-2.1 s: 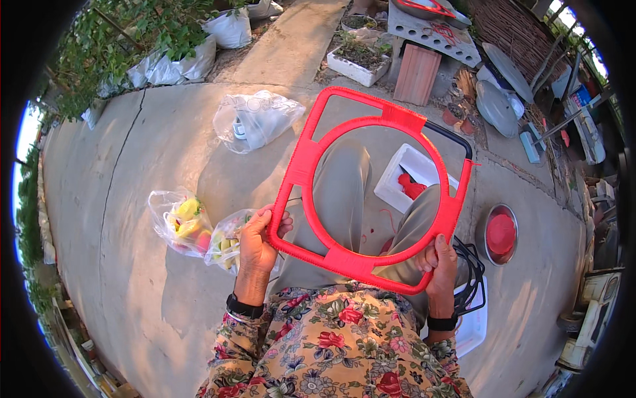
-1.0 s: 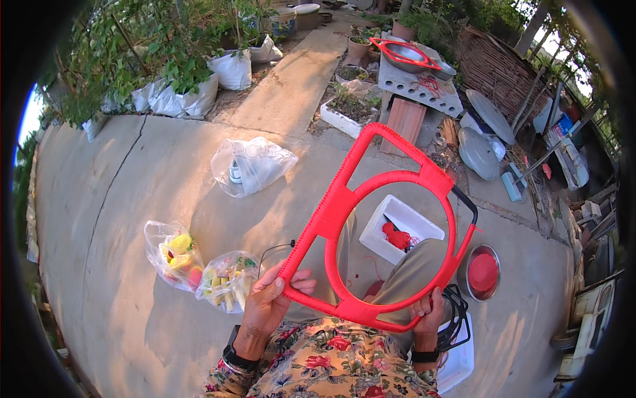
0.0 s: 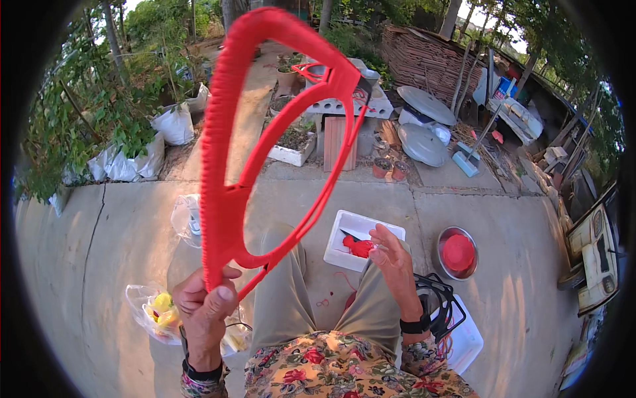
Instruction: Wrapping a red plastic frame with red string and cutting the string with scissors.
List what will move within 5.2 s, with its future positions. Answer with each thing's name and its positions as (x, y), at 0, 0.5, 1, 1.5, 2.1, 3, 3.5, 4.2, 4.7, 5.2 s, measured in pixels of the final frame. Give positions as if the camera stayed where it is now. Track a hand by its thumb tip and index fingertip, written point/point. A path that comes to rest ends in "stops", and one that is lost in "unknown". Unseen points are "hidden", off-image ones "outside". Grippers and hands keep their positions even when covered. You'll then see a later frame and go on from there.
red string-wrapped square frame: (283, 159) (332, 219) (327, 259) (328, 269) (331, 271) (326, 272) (325, 279) (328, 276) (325, 277) (343, 274)
left hand: (228, 286)/(236, 270) (349, 301)/(345, 279) (257, 271)/(242, 257) (245, 284)/(254, 286) (246, 280)/(257, 288) (248, 289)/(259, 286) (247, 286)/(256, 280) (252, 293)/(260, 291) (251, 287)/(257, 282) (256, 260)/(262, 258)
right hand: (370, 255)/(374, 229) (350, 271)/(349, 256) (398, 282)/(387, 274) (404, 293)/(392, 285) (400, 291)/(389, 286) (403, 283)/(393, 277) (400, 277)/(386, 277) (404, 275)/(393, 274) (394, 307)/(387, 296) (388, 322)/(380, 310)

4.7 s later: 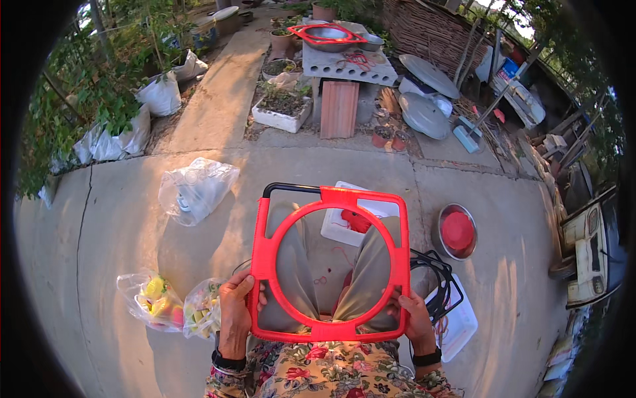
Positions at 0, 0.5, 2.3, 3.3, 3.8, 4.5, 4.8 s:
red string-wrapped square frame: (331, 263) (382, 266) (470, 223) (458, 232) (461, 238) stops
left hand: (250, 277)/(257, 270) (256, 248)/(262, 244) (306, 238)/(285, 214) (287, 232)/(261, 215) (279, 223)/(260, 215) (255, 218)/(240, 212) (265, 219)/(251, 211)
right hand: (403, 296)/(395, 283) (396, 312)/(388, 298) (457, 258)/(456, 253) (437, 266)/(436, 267) (426, 325)/(435, 331) (426, 303)/(421, 304) (423, 312)/(418, 312)

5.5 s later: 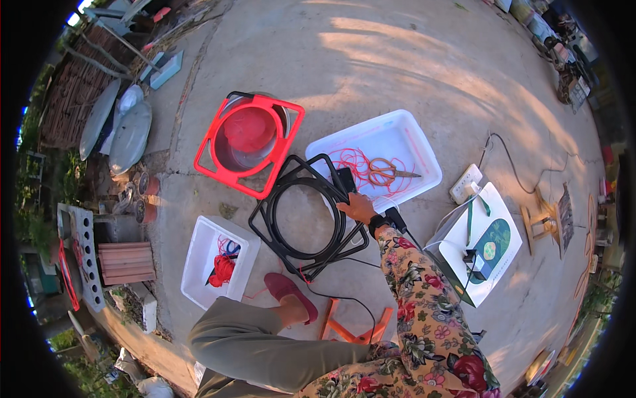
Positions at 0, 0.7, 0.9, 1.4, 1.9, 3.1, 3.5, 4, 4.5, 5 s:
phone with red case: (345, 181) (343, 183) (343, 183) (334, 184) (364, 166) (352, 176) (364, 177) (358, 179) stops
left hand: outside outside outside outside/(216, 397) (210, 395)/(212, 392) outside outside outside outside outside
right hand: (336, 204)/(348, 198) (356, 200)/(362, 195) (353, 202)/(360, 197) (346, 196)/(348, 196) (373, 176)/(376, 178) (369, 196)/(368, 192) (371, 194)/(371, 188) (242, 246)/(237, 244) (230, 278)/(226, 271) (209, 271)/(211, 267)

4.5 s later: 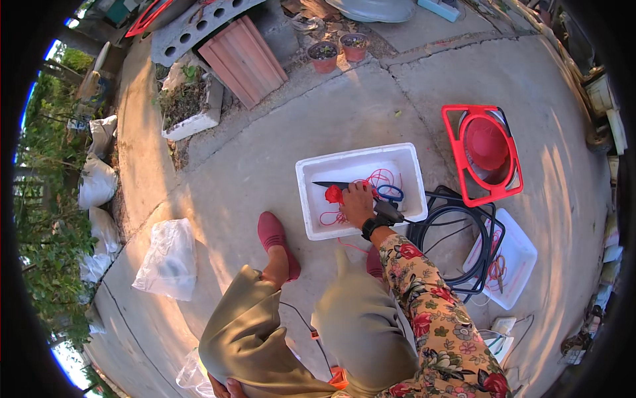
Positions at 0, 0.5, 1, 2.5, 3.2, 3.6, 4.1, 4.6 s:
bundle of red string: (343, 193) (355, 184) (420, 206) outside outside outside (494, 342) (491, 313)
left hand: (229, 377)/(219, 363) (230, 375)/(220, 359) (232, 367)/(223, 348) outside/(307, 393) outside outside (380, 391)/(380, 390) (381, 389)/(378, 392)
right hand: (343, 205)/(347, 195) (360, 188)/(358, 185) (445, 208)/(424, 185) outside unknown

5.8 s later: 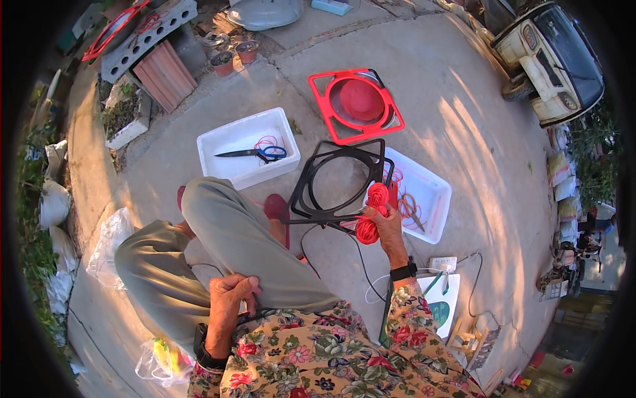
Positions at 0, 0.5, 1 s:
tied bunch of black square frames: (341, 187) (332, 204) (110, 236)
bundle of red string: (372, 214) (398, 226) (247, 277)
left hand: (254, 280)/(257, 293) (227, 278)/(235, 286) (189, 300)/(172, 269)
right hand: (367, 210)/(369, 204) (394, 213)/(397, 200) (216, 291)/(224, 235)

